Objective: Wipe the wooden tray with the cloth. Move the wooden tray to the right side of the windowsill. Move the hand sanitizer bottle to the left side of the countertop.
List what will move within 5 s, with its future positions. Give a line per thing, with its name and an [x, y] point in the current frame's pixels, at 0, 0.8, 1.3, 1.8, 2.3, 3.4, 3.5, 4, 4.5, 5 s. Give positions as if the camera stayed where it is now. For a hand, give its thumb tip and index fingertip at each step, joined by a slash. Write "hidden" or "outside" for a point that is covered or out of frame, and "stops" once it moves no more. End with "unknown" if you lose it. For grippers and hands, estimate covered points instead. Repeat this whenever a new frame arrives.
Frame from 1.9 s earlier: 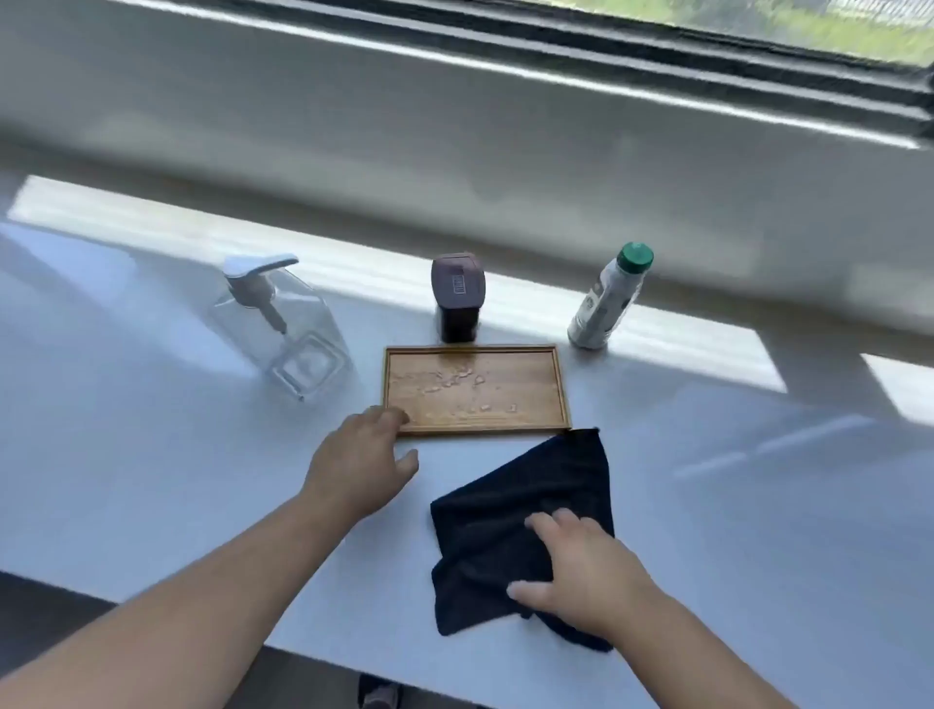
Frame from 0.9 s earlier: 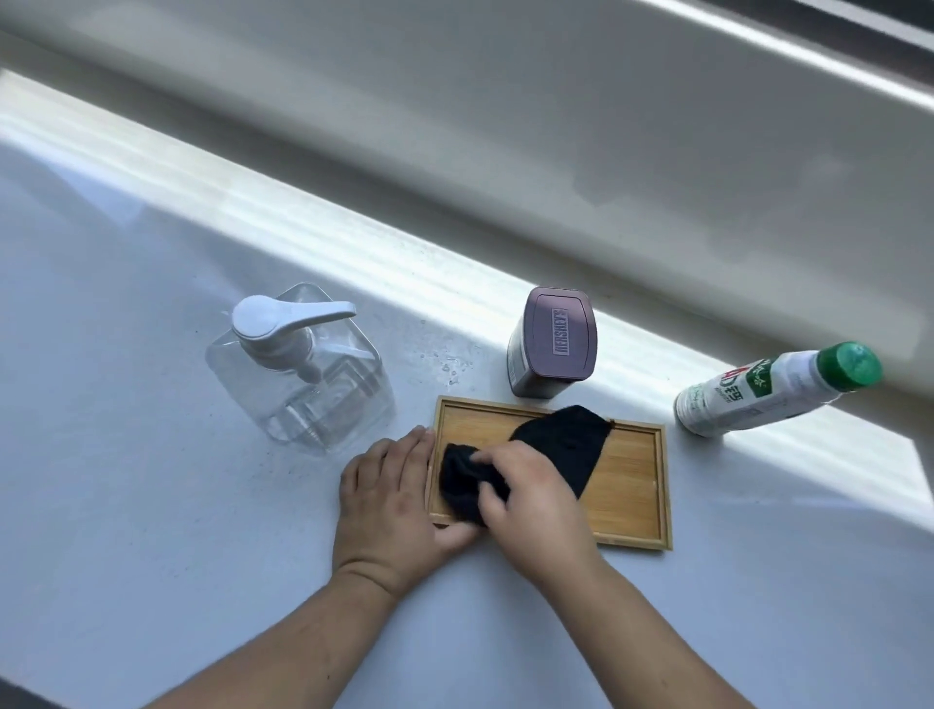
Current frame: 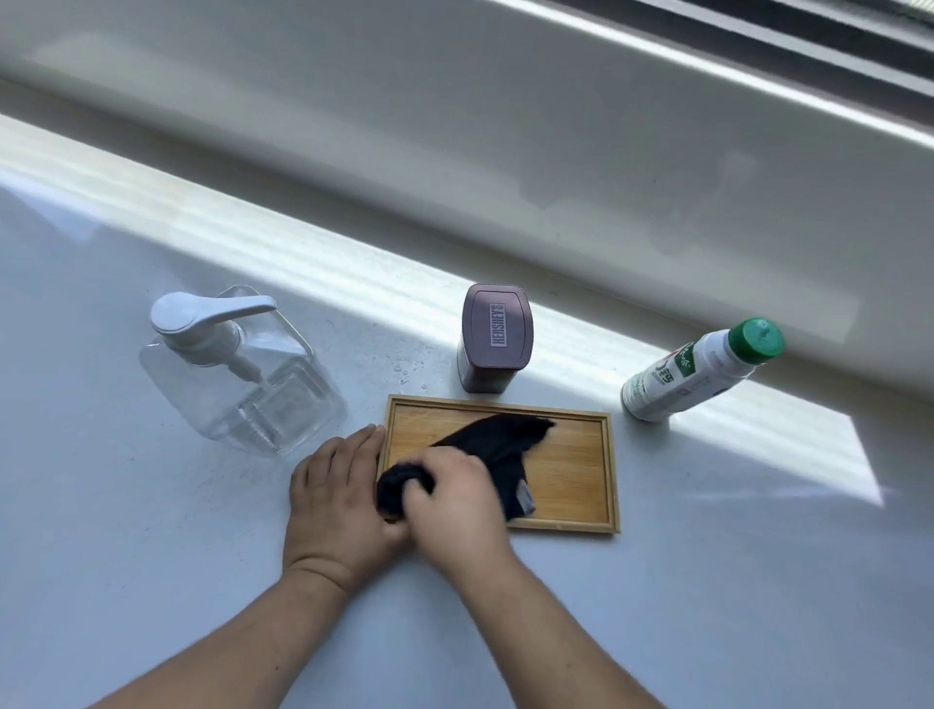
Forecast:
wooden tray: [533, 465] [533, 465] [533, 465] [488, 472] [679, 568] [898, 495] [878, 469] [821, 425] [838, 413] [838, 413]
black cloth: [474, 456] [479, 430] [470, 595] [460, 590] stops
left hand: [408, 500]/[374, 438] [421, 510]/[379, 453] [425, 513]/[381, 461] [416, 469]/[387, 421] [609, 564]/[593, 502] outside outside outside/[886, 400] [926, 565]/[786, 451] outside
right hand: [420, 487]/[403, 467] [425, 459]/[415, 424] [405, 700]/[398, 680] [610, 457]/[598, 466] outside/[879, 615] outside outside outside outside outside/[485, 641]

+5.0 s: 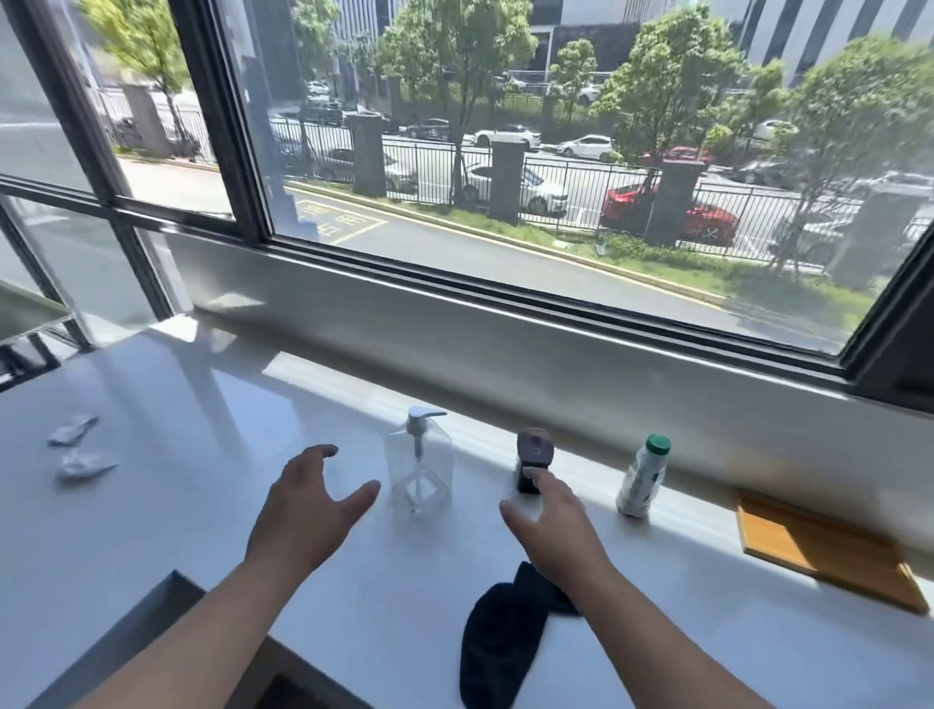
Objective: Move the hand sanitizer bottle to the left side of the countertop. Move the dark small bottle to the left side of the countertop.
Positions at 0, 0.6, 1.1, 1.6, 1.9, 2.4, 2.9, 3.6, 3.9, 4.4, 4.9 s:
clear hand sanitizer pump bottle: [420, 463] [420, 463] [427, 457] [258, 428] outside outside outside outside outside stops
left hand: [373, 483]/[331, 448] [397, 454]/[355, 415] [431, 455]/[413, 414] [251, 422]/[214, 379] outside outside outside outside outside outside outside
right hand: [507, 500]/[528, 466] [474, 439]/[484, 436] [454, 450]/[440, 471] [298, 412]/[290, 430] outside outside outside outside outside outside outside/[107, 619]

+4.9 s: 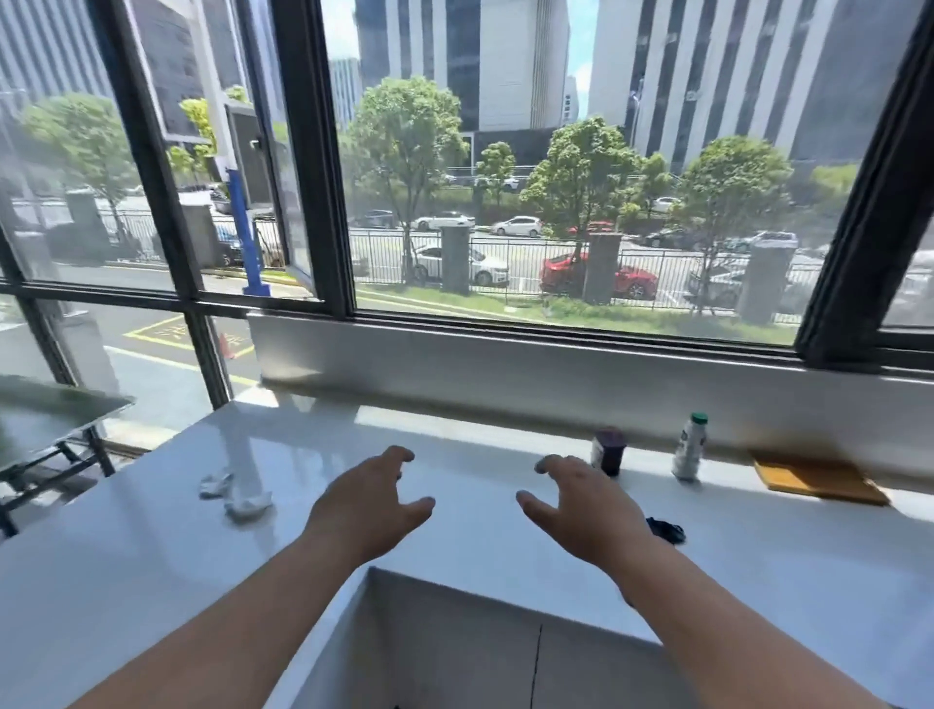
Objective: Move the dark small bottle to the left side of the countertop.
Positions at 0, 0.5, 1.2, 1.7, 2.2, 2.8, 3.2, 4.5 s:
small dark bottle with purple lid: [607, 452] [607, 452] [607, 452] [607, 452] [608, 446] [529, 407] [338, 459] outside
left hand: [433, 495]/[411, 451] [696, 492]/[665, 444] [589, 406]/[572, 381] [595, 408]/[582, 389] [616, 448]/[608, 420] [542, 415]/[521, 384] [352, 480]/[319, 430] outside
right hand: [521, 491]/[538, 464] [794, 505]/[806, 484] [676, 421]/[682, 410] [652, 413]/[655, 413] [629, 451]/[628, 454] [542, 410]/[534, 421] [347, 455]/[344, 477] outside

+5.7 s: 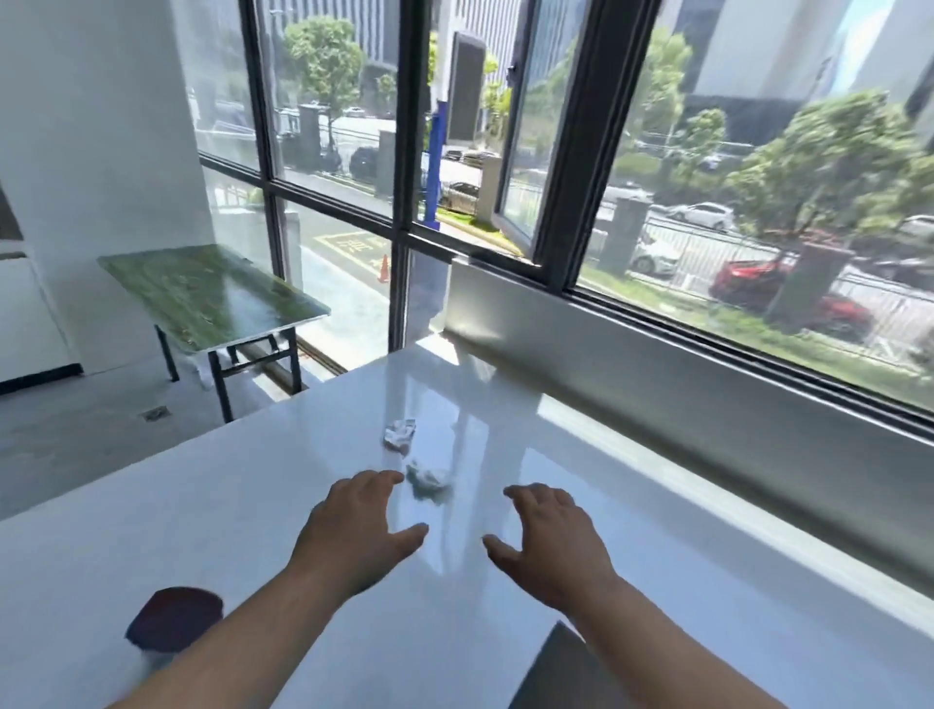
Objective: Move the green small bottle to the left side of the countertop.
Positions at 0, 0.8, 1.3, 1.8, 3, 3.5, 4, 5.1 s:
left hand: [425, 521]/[400, 471] outside outside outside outside outside outside outside
right hand: [487, 536]/[506, 490] outside outside outside outside outside outside outside

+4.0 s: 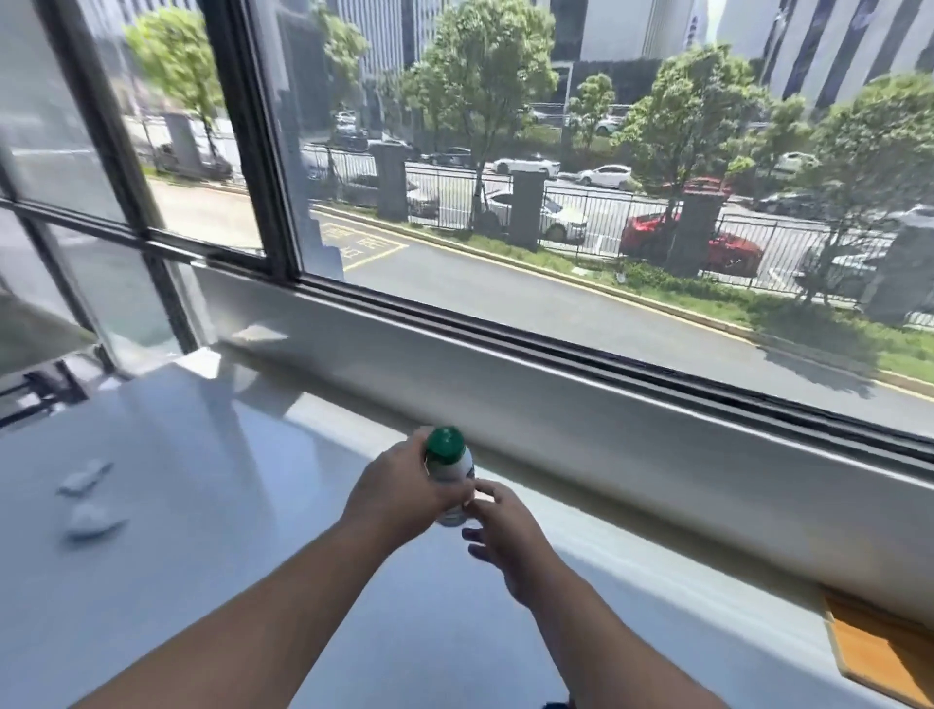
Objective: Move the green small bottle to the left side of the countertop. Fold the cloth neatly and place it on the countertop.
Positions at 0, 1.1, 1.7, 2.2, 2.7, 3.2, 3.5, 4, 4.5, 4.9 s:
black cloth: outside outside outside outside outside outside outside outside [631, 583] [673, 537]
small white bottle with green cap: [450, 471] outside outside outside outside hidden hidden hidden hidden hidden
left hand: [477, 485]/[457, 448] outside outside outside outside outside/[277, 706] outside/[490, 680] outside/[557, 667] [576, 521]/[564, 540] [609, 473]/[636, 503]
right hand: [465, 509]/[461, 494] outside outside outside outside outside outside outside [633, 516]/[619, 512] [729, 442]/[703, 440]

